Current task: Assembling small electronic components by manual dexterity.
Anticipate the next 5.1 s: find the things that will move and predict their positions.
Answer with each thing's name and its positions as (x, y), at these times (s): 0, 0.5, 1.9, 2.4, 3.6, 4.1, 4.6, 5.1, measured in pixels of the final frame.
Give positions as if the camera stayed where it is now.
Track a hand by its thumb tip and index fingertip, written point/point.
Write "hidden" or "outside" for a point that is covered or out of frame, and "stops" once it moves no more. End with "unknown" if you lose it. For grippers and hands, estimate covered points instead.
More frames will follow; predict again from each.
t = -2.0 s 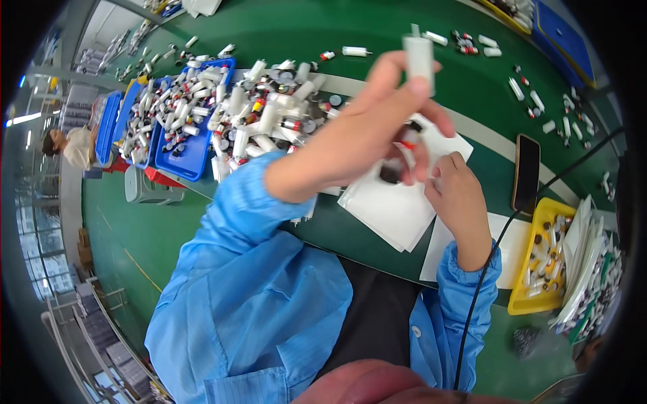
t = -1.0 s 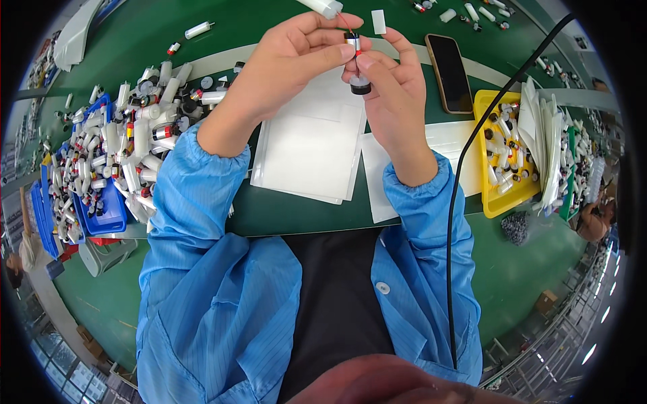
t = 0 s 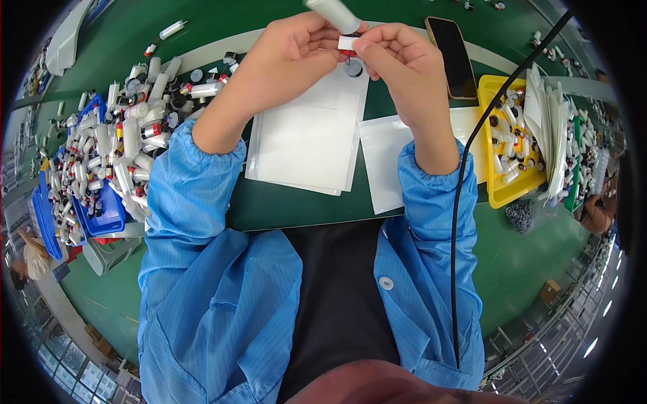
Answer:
white cylinder motor with wired battery and cap: (339, 18) (319, 36) hidden hidden hidden hidden hidden hidden
white cylinder motor with wired battery and cap: hidden hidden (265, 7) (374, 40) (319, 13) (318, 19) (326, 31) (327, 43)
small white adhesive pad: hidden hidden (348, 9) outside outside (372, 35) (357, 48) (362, 48)
left hand: (347, 50)/(360, 23) (343, 38)/(355, 16) outside (354, 30)/(366, 14) (349, 45)/(354, 15) (352, 39)/(363, 19) (349, 47)/(361, 26) (355, 47)/(369, 28)
right hand: (360, 45)/(360, 40) (371, 35)/(351, 19) (317, 97)/(358, 24) (350, 59)/(377, 23) (356, 60)/(396, 14) (390, 48)/(389, 33) (375, 49)/(370, 39) (371, 53)/(372, 41)

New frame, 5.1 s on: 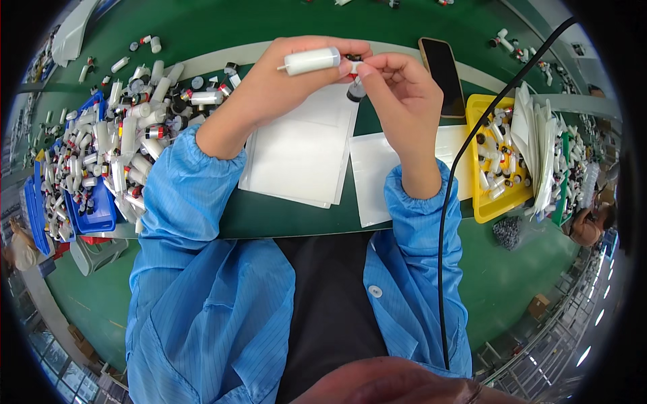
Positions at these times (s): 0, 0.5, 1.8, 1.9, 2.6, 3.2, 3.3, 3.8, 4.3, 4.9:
white cylinder motor with wired battery and cap: (323, 61) (230, 84) hidden hidden hidden hidden hidden hidden hidden hidden
white cylinder motor with wired battery and cap: hidden hidden outside outside (287, 36) (309, 30) (306, 28) (312, 38) (328, 49) (332, 61)
small white adhesive pad: hidden hidden hidden hidden hidden (351, 46) (349, 45) (353, 60) (336, 76) hidden
stack of white adhesive pad sheets: (301, 141) (301, 141) (302, 124) (303, 131) (302, 145) stops
left hand: (349, 66)/(364, 48) (243, 56)/(263, 13) outside outside (276, 28)/(304, 37) (327, 65)/(339, 44) (327, 70)/(337, 44) (327, 73)/(342, 48) (333, 84)/(352, 57) (343, 85)/(360, 68)
right hand: (363, 72)/(366, 60) (377, 61)/(368, 59) (347, 122)/(352, 114) (351, 124)/(354, 116) (354, 117)/(355, 100) (335, 80)/(357, 55) (335, 80)/(356, 54) (363, 67)/(361, 59) (349, 75)/(345, 70) (354, 78)/(364, 52)

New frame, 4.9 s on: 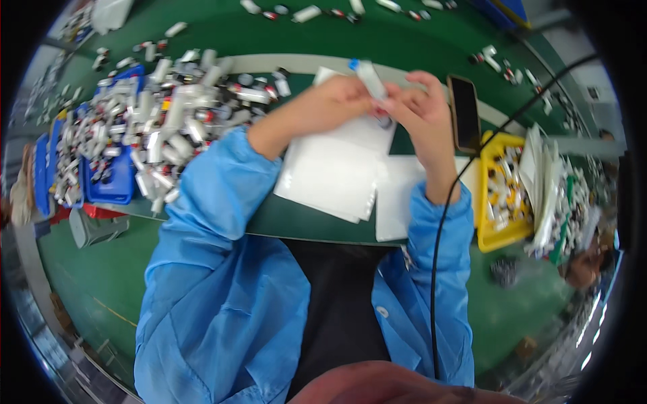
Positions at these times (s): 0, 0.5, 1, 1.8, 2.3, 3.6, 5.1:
white cylinder motor with wired battery and cap: (372, 83) (361, 95) hidden hidden hidden hidden hidden
white cylinder motor with wired battery and cap: hidden hidden hidden outside (331, 2) (364, 53) (386, 44)
stack of white adhesive pad sheets: (334, 157) (334, 157) (341, 133) (346, 125) (345, 127) (351, 142) (351, 142)
left hand: (381, 106)/(395, 94) (308, 66)/(324, 31) (189, 20)/(182, 18) outside outside (363, 42)/(385, 43) (376, 60)/(409, 50)
right hand: (389, 102)/(400, 80) (367, 119)/(363, 100) (341, 140)/(339, 113) (316, 148)/(320, 136) (318, 148)/(316, 133) (404, 81)/(425, 57) (393, 83)/(426, 51)

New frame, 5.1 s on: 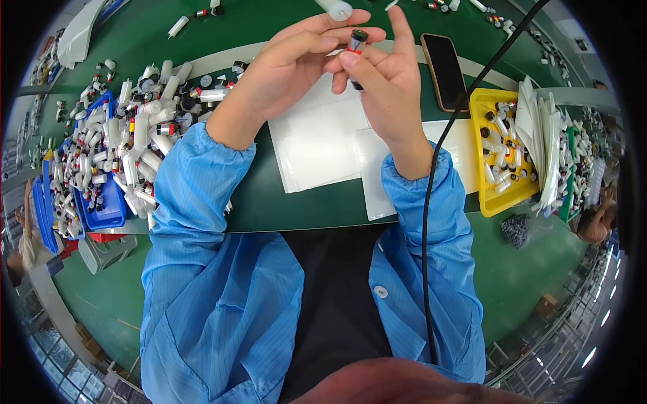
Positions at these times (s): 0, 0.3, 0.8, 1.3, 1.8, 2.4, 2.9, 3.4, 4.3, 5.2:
white cylinder motor with wired battery and cap: (341, 14) (317, 17) (316, 19) (323, 31) (326, 44) (271, 8) (197, 40) stops
white cylinder motor with wired battery and cap: hidden hidden hidden hidden hidden hidden hidden hidden (196, 13) (293, 19)
small white adhesive pad: (391, 5) (381, 6) (351, 38) (343, 46) (345, 42) hidden hidden hidden hidden hidden
small white adhesive pad: hidden hidden hidden hidden hidden hidden hidden hidden (336, 46) (356, 43)
stack of white adhesive pad sheets: (318, 129) (318, 129) (318, 129) (318, 129) (318, 129) (318, 129) (318, 129) (311, 115) (309, 127) (309, 127)
left hand: (325, 33)/(365, 15) (338, 39)/(342, 12) (332, 36)/(340, 17) (341, 42)/(352, 28) (344, 49)/(351, 28) (274, 8)/outside (132, 39)/(127, 42) (162, 29)/(164, 27) outside (325, 42)/(331, 20)
right hand: (354, 54)/(389, 14) (357, 43)/(381, 13) (369, 45)/(363, 36) (363, 42)/(353, 46) (360, 42)/(360, 38) (344, 60)/(342, 52) (320, 115)/(312, 107) (303, 132)/(297, 122) (303, 96)/(342, 63) (339, 67)/(368, 49)

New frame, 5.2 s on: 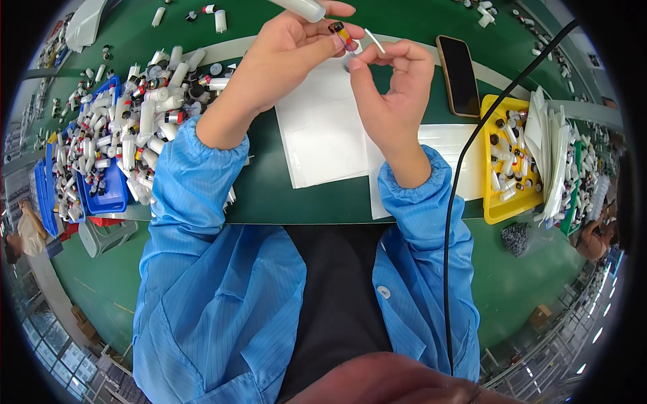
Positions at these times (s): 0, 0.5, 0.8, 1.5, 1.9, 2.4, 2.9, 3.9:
white cylinder motor with wired battery and cap: (311, 11) (338, 27) (347, 37) outside hidden hidden hidden hidden
white cylinder motor with wired battery and cap: hidden hidden hidden hidden (142, 26) (110, 31) (309, 10) (289, 96)
small white adhesive pad: (374, 40) (351, 54) (351, 56) hidden hidden hidden hidden hidden
stack of white adhesive pad sheets: (326, 123) (326, 123) (326, 123) (326, 123) (326, 123) (319, 109) (328, 115) (323, 136)
left hand: (343, 37)/(350, 15) (354, 58)/(370, 35) (351, 60)/(366, 34) outside (146, 30)/(136, 35) outside outside (283, 65)/(311, 81)
right hand: (356, 64)/(386, 47) (372, 58)/(366, 50) (366, 54)/(365, 47) (370, 59)/(362, 53) (351, 67)/(349, 60) (319, 124)/(318, 114) (324, 104)/(331, 95) (315, 96)/(314, 85)

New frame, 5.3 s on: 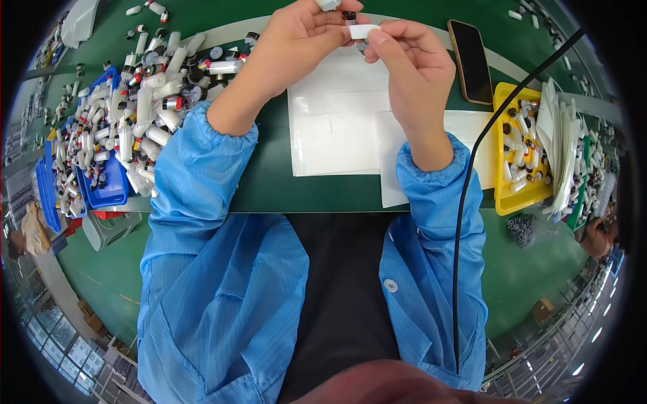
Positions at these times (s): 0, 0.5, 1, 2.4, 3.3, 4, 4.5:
white cylinder motor with wired battery and cap: (334, 6) (326, 13) (353, 82) hidden hidden hidden hidden
white cylinder motor with wired battery and cap: hidden hidden hidden (88, 36) outside outside outside
small white adhesive pad: hidden hidden hidden hidden hidden (372, 2) (399, 3)
stack of white adhesive pad sheets: (339, 111) (339, 111) (339, 111) (339, 111) (332, 99) (331, 107) (331, 107)
left hand: (349, 30)/(356, 7) (357, 36)/(366, 15) (355, 75)/(377, 34) unknown
right hand: (376, 39)/(378, 27) (369, 32)/(371, 26) (393, 52)/(358, 25) (346, 77)/(341, 67) (338, 90)/(337, 78) (337, 55)/(375, 16) (363, 51)/(404, 14)

